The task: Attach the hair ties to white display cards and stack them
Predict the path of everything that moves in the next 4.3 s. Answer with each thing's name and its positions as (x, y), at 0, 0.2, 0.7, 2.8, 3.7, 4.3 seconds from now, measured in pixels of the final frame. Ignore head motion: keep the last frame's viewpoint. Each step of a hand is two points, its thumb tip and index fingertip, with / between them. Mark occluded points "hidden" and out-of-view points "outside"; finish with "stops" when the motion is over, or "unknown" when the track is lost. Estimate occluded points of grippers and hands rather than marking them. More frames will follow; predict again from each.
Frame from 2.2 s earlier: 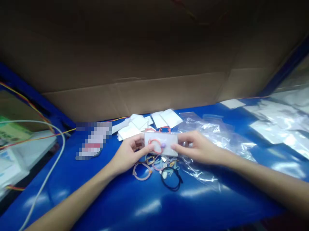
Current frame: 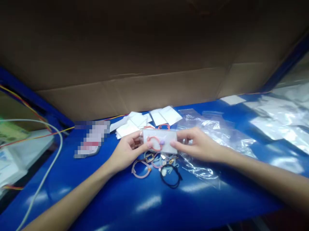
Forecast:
white display card: (160, 141) (160, 141) (160, 141) (157, 139) (152, 128) (130, 113)
clear plastic bag: (159, 141) (159, 141) (159, 141) (160, 139) (161, 129) (170, 122)
orange hair tie with purple charm: (154, 143) (155, 143) (155, 145) (152, 142) (151, 131) (146, 130)
left hand: (156, 144)/(155, 136) (156, 144)/(156, 136) (155, 146)/(155, 138) (151, 142)/(149, 135) (146, 136)/(144, 133) (125, 123)/(118, 122)
right hand: (172, 143)/(180, 152) (172, 143)/(180, 152) (171, 144)/(182, 153) (171, 141)/(174, 148) (175, 126)/(174, 135) (183, 115)/(186, 125)

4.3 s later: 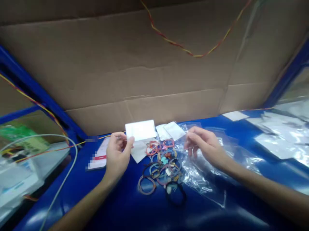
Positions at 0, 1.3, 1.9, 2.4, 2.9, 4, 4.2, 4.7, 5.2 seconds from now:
white display card: (141, 130) (147, 133) stops
clear plastic bag: (175, 139) (186, 132) (193, 132) hidden hidden hidden hidden hidden hidden
white display card: (163, 132) (163, 132) (163, 132) (163, 132) (163, 132) (168, 153) (163, 152) (171, 159) (165, 161)
clear plastic bag: (163, 132) (163, 132) (163, 132) (163, 132) (163, 132) (167, 154) (163, 153) (171, 161) (165, 161)
white display card: (174, 130) (174, 130) (174, 130) (174, 130) (178, 126) stops
clear plastic bag: (174, 130) (174, 130) (174, 130) (174, 130) (178, 126) stops
left hand: (135, 138)/(130, 137) (160, 168)/(157, 147) (158, 162)/(153, 141) (158, 163)/(153, 142) (159, 162)/(154, 142) (155, 165)/(166, 160) (154, 159)/(156, 150) (161, 174)/(163, 177) (160, 163)/(148, 167)
right hand: (186, 133)/(189, 142) (187, 130)/(198, 137) (191, 130)/(192, 115) (180, 147)/(173, 137) (176, 146)/(170, 139) (179, 140)/(173, 140) (178, 148)/(172, 142) (176, 147)/(171, 147) (173, 154)/(174, 160)

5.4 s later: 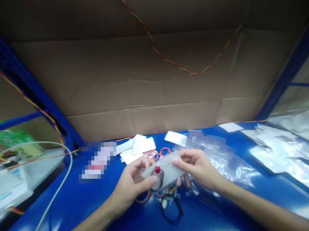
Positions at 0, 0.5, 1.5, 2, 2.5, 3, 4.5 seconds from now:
white display card: (163, 171) (164, 164) (164, 151) (137, 150) (138, 151) (139, 152) (135, 152)
clear plastic bag: (163, 171) (163, 164) (167, 151) (174, 152) (195, 140) hidden hidden
dark hair tie with red charm: (157, 178) (157, 166) (155, 155) (164, 155) (166, 158) (166, 158) hidden
white display card: (176, 139) (176, 139) (176, 139) (176, 139) (176, 139) (175, 136) (163, 162)
clear plastic bag: (176, 139) (176, 139) (176, 139) (176, 139) (176, 139) (175, 136) (162, 163)
left hand: (158, 178)/(146, 175) (154, 165)/(138, 174) (148, 159)/(148, 152) (135, 149)/(133, 141) (144, 158)/(141, 147) (145, 158)/(142, 148) (156, 170)/(137, 177)
right hand: (171, 164)/(169, 166) (173, 159)/(171, 161) (182, 142)/(180, 144) (183, 141)/(179, 140) (195, 135)/(192, 131) (177, 150)/(173, 142) (173, 161)/(169, 161)

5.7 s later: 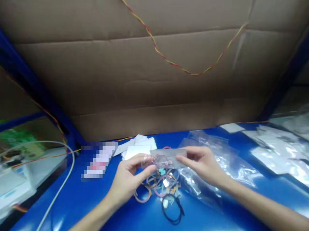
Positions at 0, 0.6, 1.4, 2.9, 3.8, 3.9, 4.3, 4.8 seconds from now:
white display card: (168, 158) (161, 150) (138, 142) (143, 140) stops
clear plastic bag: (166, 158) (172, 150) (193, 141) stops
pink hair tie: (161, 161) (158, 154) (147, 170) hidden hidden hidden hidden hidden
left hand: (156, 166)/(156, 162) (150, 158)/(150, 156) (139, 151)/(137, 143) (163, 173)/(161, 154) stops
right hand: (176, 157)/(172, 158) (184, 143)/(181, 142) (202, 131)/(201, 128) (173, 170)/(168, 153) stops

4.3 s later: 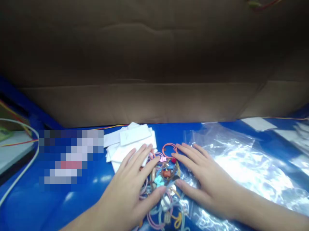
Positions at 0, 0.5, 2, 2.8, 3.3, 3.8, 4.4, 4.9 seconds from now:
clear plastic bag: (204, 139) (204, 139) (204, 139) (204, 139) (204, 148) (183, 187) stops
left hand: (160, 188)/(161, 158) (160, 187)/(161, 158) (161, 187)/(161, 158) (157, 181)/(159, 166) (152, 172)/(154, 162) (137, 159)/(134, 144) (136, 158)/(136, 149) (127, 152)/(136, 141)
right hand: (177, 183)/(171, 155) (177, 183)/(171, 156) (178, 184)/(171, 156) (204, 156)/(204, 137) (218, 149)/(208, 145) (220, 189)/(205, 189) (218, 189)/(202, 189) (218, 187)/(202, 185)

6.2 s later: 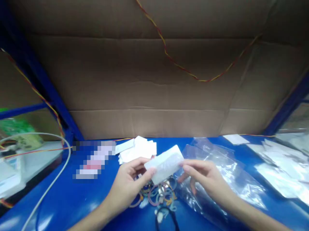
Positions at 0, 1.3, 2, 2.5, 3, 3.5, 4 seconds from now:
white display card: (165, 164) (186, 159) (185, 170) (184, 175) (185, 176) stops
clear plastic bag: (167, 172) (155, 176) (169, 210) (171, 211) (172, 212) (174, 209) (175, 213)
left hand: (157, 169)/(157, 167) (153, 165)/(143, 161) (174, 190)/(172, 208) (176, 195)/(176, 209) (177, 199)/(177, 211) (177, 194)/(177, 210) (178, 206)/(175, 222)
right hand: (183, 168)/(177, 167) (190, 164)/(183, 155) (181, 181)/(178, 166) (179, 185)/(178, 175) (179, 186)/(177, 178) (180, 185)/(177, 171) (181, 188)/(178, 176)

